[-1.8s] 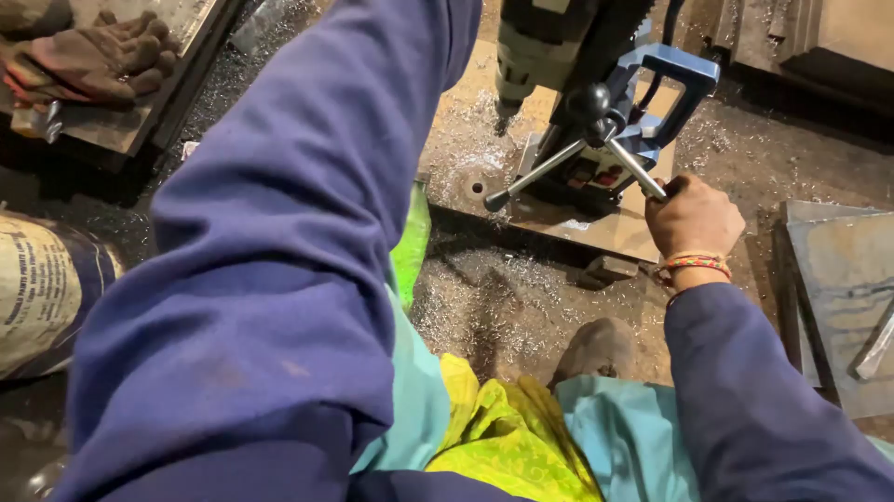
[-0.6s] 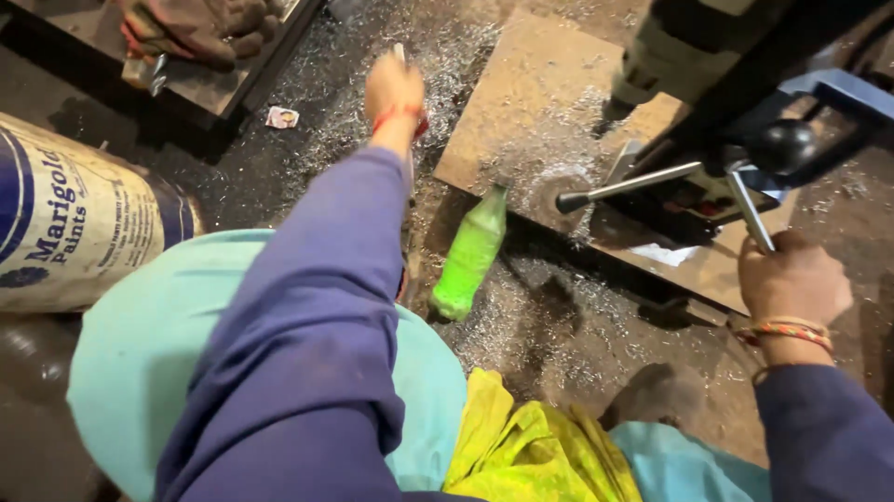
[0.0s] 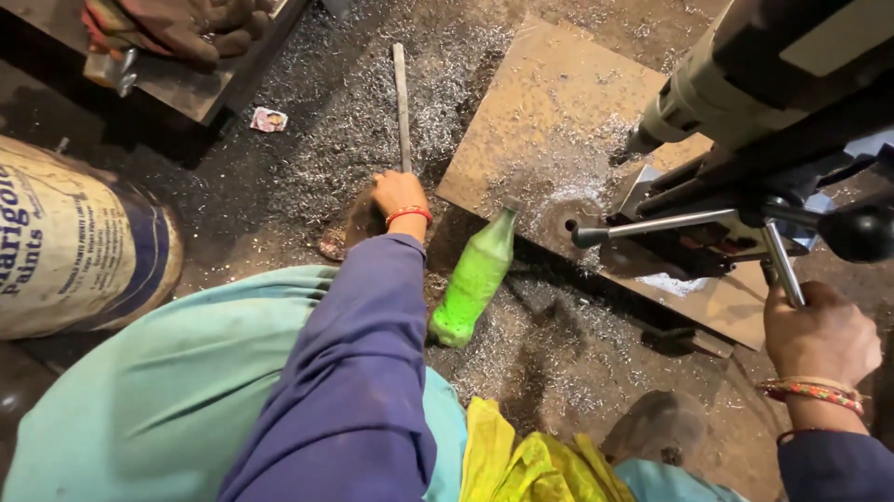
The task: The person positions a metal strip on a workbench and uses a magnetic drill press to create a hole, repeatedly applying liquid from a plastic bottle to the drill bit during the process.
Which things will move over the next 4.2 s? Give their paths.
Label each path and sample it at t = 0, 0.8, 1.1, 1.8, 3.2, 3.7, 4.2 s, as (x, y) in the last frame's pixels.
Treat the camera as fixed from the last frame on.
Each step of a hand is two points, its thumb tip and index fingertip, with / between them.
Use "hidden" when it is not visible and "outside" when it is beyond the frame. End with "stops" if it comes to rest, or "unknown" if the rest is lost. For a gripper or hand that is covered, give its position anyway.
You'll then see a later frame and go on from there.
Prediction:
flat metal strip: (404, 128) (406, 120) (402, 123) (501, 178) (603, 170) (580, 199) (591, 209)
magnetic drill press with three-spoke feed handle: (754, 174) (768, 184) (765, 181) (758, 183) (765, 192) (764, 196) (774, 195)
left hand: (404, 177)/(402, 184) (407, 172)/(406, 180) (407, 158)/(409, 175) (508, 188)/(513, 192) (561, 208)/(559, 204) (516, 215)/(521, 197) (526, 226)/(534, 209)
right hand: (785, 289)/(798, 296) (789, 298)/(804, 303) (776, 294)/(791, 298) (779, 308)/(789, 309) (783, 310)/(796, 313) (787, 308)/(796, 317) (790, 312)/(799, 315)

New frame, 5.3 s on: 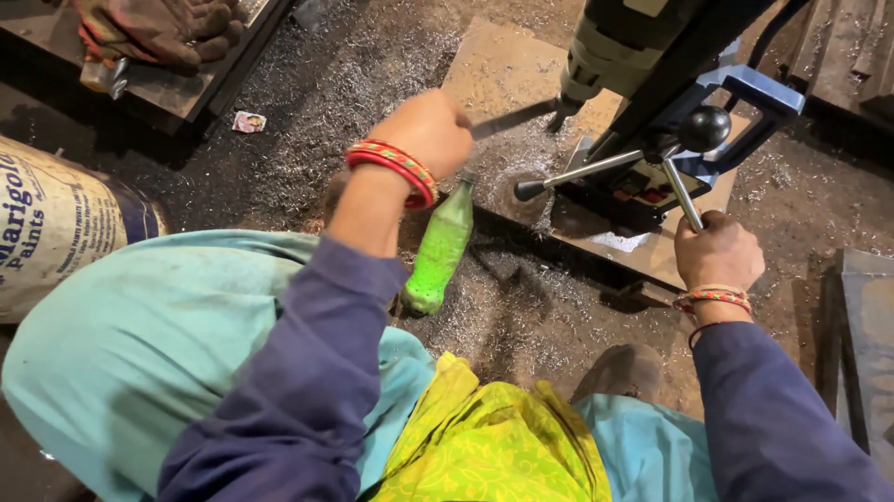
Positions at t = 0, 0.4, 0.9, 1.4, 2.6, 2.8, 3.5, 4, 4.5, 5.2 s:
flat metal strip: (500, 123) (487, 168) (503, 169) (475, 155) (446, 105) (465, 93) (485, 157) (476, 163) (466, 163) (445, 122)
left hand: (453, 139)/(463, 134) (447, 166)/(450, 165) (467, 169)/(471, 167) (443, 157)/(442, 158) (435, 138)/(433, 132) (442, 122)/(440, 115) (452, 166)/(465, 160) (438, 166)/(459, 168) (428, 161)/(450, 160) (417, 156)/(407, 148)

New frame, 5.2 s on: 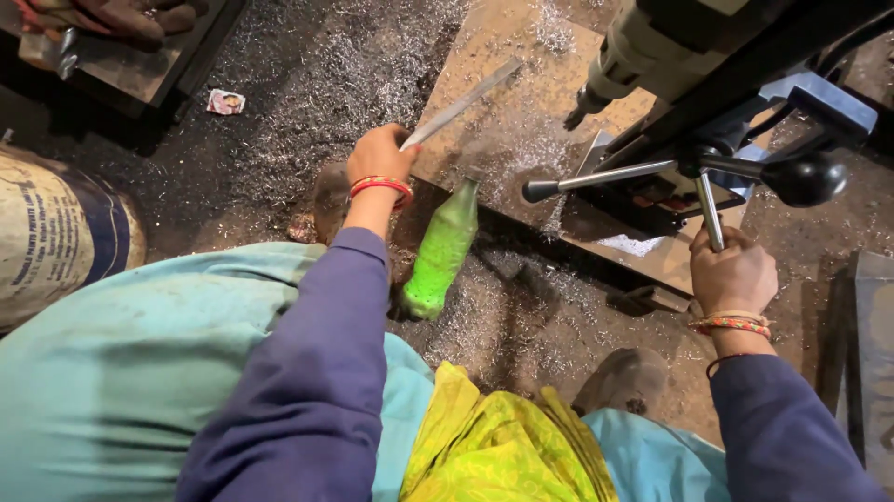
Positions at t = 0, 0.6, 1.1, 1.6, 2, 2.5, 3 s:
magnetic drill press with three-spoke feed handle: (694, 132) (692, 141) (690, 147) (692, 149) (686, 145) (699, 130) (726, 135)
left hand: (417, 149)/(407, 138) (531, 152)/(540, 148) (533, 153)/(542, 160) (528, 153)/(547, 151) (515, 135)/(526, 135) outside (709, 85)/(733, 102)
right hand: (707, 229)/(715, 235) (705, 236)/(714, 239) (703, 240)/(715, 242) (703, 241)/(712, 243) (700, 237)/(710, 239) (781, 229)/(821, 225) (744, 248)/(831, 214)

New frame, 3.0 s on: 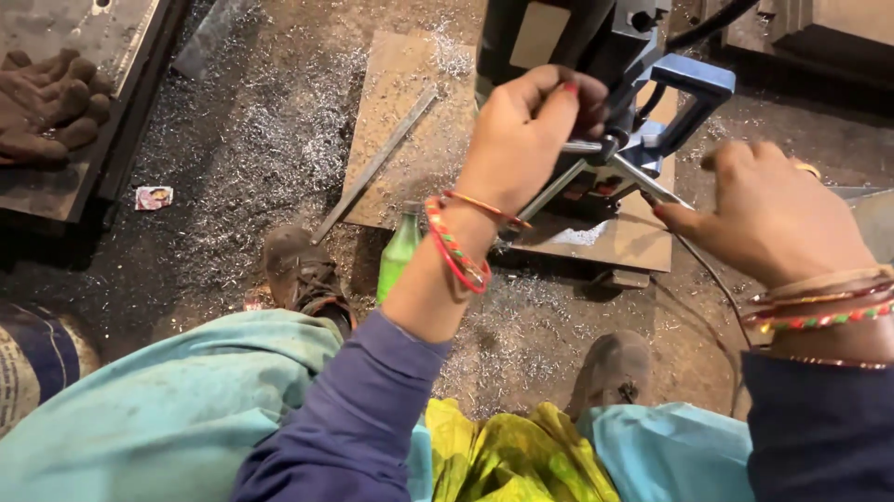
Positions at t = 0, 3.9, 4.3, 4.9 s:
right hand: (660, 213)/(724, 166) (686, 194)/(703, 190) (809, 156)/(745, 159) (612, 206)/(655, 136)

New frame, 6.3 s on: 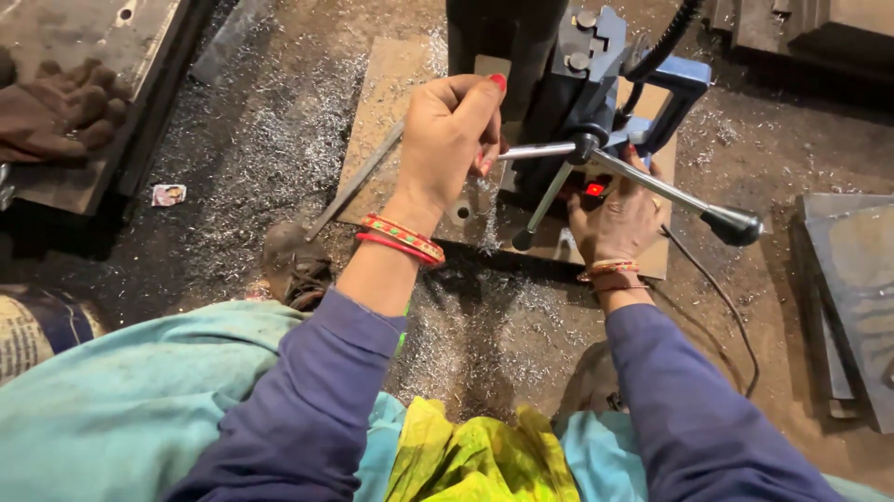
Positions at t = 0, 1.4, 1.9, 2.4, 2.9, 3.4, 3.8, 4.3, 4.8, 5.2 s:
magnetic drill press with three-spoke feed handle: (584, 119) (584, 127) (597, 142) (590, 202) (583, 129) stops
left hand: (496, 77)/(490, 132) (508, 157)/(471, 166) (589, 108)/(586, 107) (707, 124)/(685, 137) (553, 125)/(527, 135) (502, 170)/(460, 171) (508, 164)/(476, 178) (505, 161)/(483, 175) stops
right hand: (581, 202)/(635, 144) (664, 171)/(699, 167) (658, 181)/(646, 222) (628, 190)/(601, 225) (665, 176)/(659, 194) (751, 112)/(730, 136) (746, 117)/(729, 136) stops

